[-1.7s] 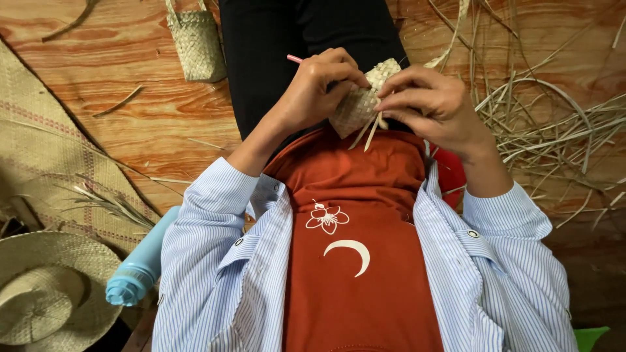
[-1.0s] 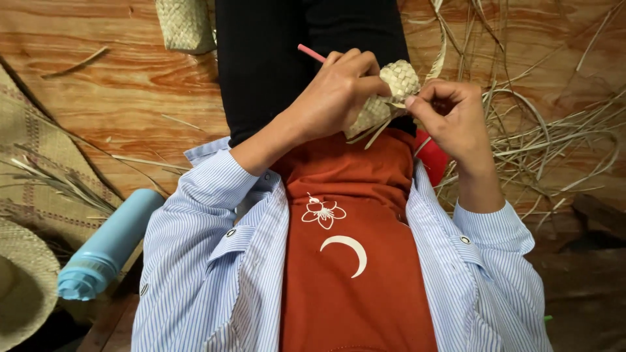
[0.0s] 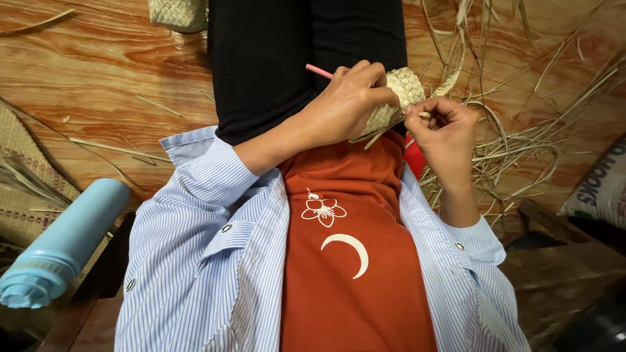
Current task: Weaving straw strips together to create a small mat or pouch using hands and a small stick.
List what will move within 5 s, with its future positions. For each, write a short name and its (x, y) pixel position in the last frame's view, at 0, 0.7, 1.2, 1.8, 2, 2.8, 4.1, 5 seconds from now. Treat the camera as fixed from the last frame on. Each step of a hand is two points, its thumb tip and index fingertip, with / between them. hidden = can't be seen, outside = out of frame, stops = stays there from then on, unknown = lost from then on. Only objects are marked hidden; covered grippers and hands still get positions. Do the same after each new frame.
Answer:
small woven straw pouch with loose strips: (393, 99) (393, 92) (396, 92) (406, 95) (404, 95) (395, 98) (426, 86) (410, 66)
pink-handled weaving needle: (320, 71) (300, 112) (295, 117) (307, 109) (304, 108) (291, 104) hidden hidden
left hand: (376, 105)/(394, 107) (367, 108)/(379, 96) (384, 100)/(379, 85) (385, 96)/(389, 91) (391, 94)/(388, 94) (372, 92)/(361, 74) (408, 92)/(404, 90) (382, 24)/(374, 21)
right hand: (408, 110)/(411, 115) (399, 100)/(407, 111) (405, 104)/(410, 105) (396, 111)/(442, 75) (393, 112)/(415, 98) (401, 118)/(406, 111) (436, 83)/(471, 29) (434, 70)/(440, 70)

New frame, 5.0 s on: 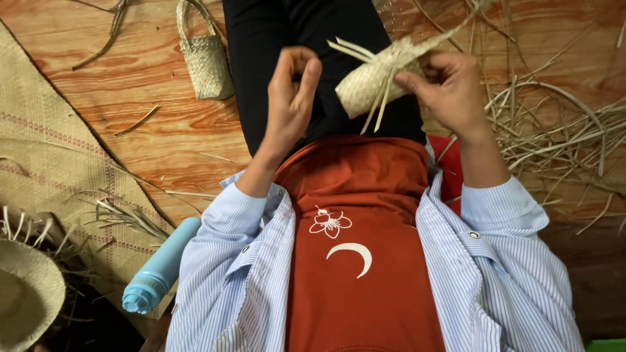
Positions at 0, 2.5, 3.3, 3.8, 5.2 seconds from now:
small woven straw pouch with loose strips: (375, 82) outside outside (364, 34) (367, 76)
left hand: (318, 65)/(317, 64) outside outside (363, 18)/outside (331, 107)/(343, 105)
right hand: (397, 78)/(405, 76) (344, 21)/outside (350, 24)/outside (389, 19)/(423, 38) (378, 75)/(378, 88)

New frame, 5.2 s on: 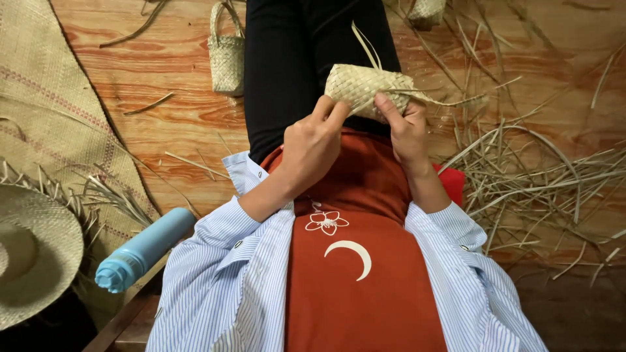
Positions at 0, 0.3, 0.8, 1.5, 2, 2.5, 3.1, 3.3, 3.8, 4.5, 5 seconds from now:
small woven straw pouch with loose strips: (368, 92) (365, 98) (360, 106) (359, 111) (364, 109) (364, 105) (368, 108) (371, 110) (370, 126) (371, 135) (373, 140)
pink-handled weaving needle: hidden hidden hidden (274, 111) (285, 104) (290, 101) (284, 97) (293, 102) (294, 111) (289, 143) (292, 141)
left hand: (331, 114)/(342, 114) (338, 114)/(347, 118) (340, 117)/(340, 115) (339, 115)/(337, 116) (345, 119)/(341, 121) (351, 117)/(342, 120) (343, 108)/(340, 105) (382, 96)/(356, 68) (375, 99)/(357, 87) (357, 118)/(344, 107) (362, 126)/(351, 100)
right hand: (376, 94)/(374, 106) (371, 103)/(368, 115) (433, 166)/(431, 138) (382, 128)/(382, 125) (391, 130)/(400, 143) (390, 124)/(397, 136) (386, 126)/(391, 139) (386, 124)/(387, 134) (384, 127)/(387, 137) (385, 133)/(394, 143) (391, 138)/(398, 144)

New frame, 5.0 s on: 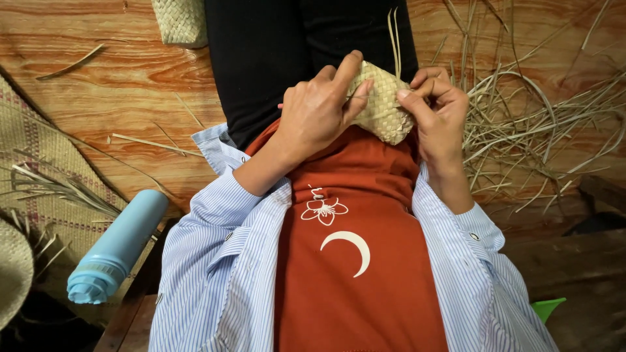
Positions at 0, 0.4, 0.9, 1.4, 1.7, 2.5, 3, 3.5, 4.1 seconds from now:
small woven straw pouch with loose strips: (379, 102) (379, 104) (381, 103) (380, 105) (386, 100) (395, 90) (397, 85) stops
pink-handled weaving needle: (281, 106) (280, 110) (280, 110) hidden hidden (303, 73) (294, 83) (327, 70) (325, 79)
left hand: (368, 85)/(355, 49) (368, 87)/(353, 52) (365, 90)/(352, 55) (361, 90)/(349, 61) (361, 93)/(351, 55) (368, 114)/(367, 112) (361, 118)/(380, 109) (400, 110)/(395, 104) (395, 114)/(390, 113)
right hand: (401, 96)/(409, 105) (401, 99)/(406, 111) (400, 106)/(402, 106) (394, 107)/(401, 108) (410, 123)/(438, 122) (406, 83)/(408, 102) (415, 84)/(415, 101) (396, 84)/(408, 102) (396, 75)/(408, 103)

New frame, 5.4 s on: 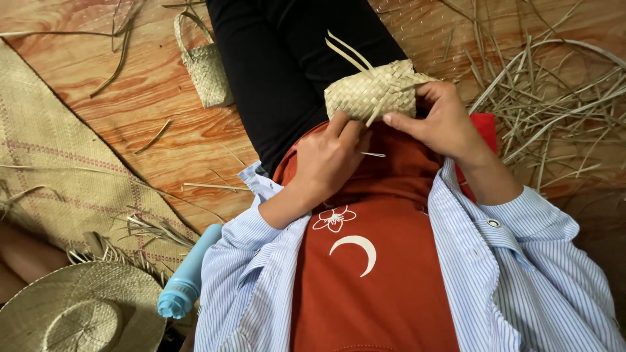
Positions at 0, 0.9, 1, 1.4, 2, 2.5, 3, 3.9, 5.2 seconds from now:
small woven straw pouch with loose strips: (371, 93) (374, 92) (373, 90) (376, 89) (370, 93) (378, 112) (378, 114) (374, 119) (368, 123)
pink-handled weaving needle: (370, 154) (286, 152) (283, 151) (291, 158) hidden hidden hidden (300, 154) (338, 125)
left hand: (371, 132)/(358, 132) (354, 112)/(351, 112) (356, 111)/(356, 109) (348, 114)/(362, 109) (365, 111)/(365, 110) (351, 125)/(352, 123) (356, 130)/(357, 125) (358, 131)/(357, 137) (328, 138)/(325, 140)
right hand: (372, 120)/(396, 112) (383, 99)/(388, 116) (384, 97)/(389, 114) (386, 93)/(387, 106) (372, 113)/(379, 119) (406, 158)/(398, 135) (429, 127)/(418, 108) (405, 125)/(415, 128) (389, 140)/(393, 126)

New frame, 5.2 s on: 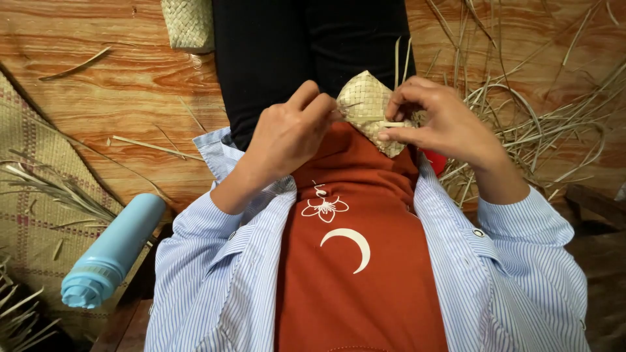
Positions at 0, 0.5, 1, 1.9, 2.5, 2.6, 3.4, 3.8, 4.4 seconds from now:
small woven straw pouch with loose strips: (374, 112) (375, 109) (377, 102) (383, 66) (393, 53) (394, 54) (378, 73) (359, 58) (354, 61)
pink-handled weaving needle: (347, 106) (300, 101) (300, 94) hidden hidden hidden hidden hidden hidden
left hand: (332, 117)/(330, 119) (368, 123)/(367, 126) (370, 113)/(371, 107) (367, 86)/(355, 67) (376, 54)/(375, 51) (378, 60)/(380, 54) (368, 59)/(370, 44) (355, 53)/(345, 54) (350, 63)/(348, 58)
right hand: (385, 134)/(392, 121) (390, 128)/(392, 120) (380, 160)/(402, 141) (417, 78)/(408, 63) (395, 56)/(402, 49) (394, 57)/(400, 50) (388, 58)/(404, 20) (362, 104)/(366, 77) (355, 106)/(363, 73)

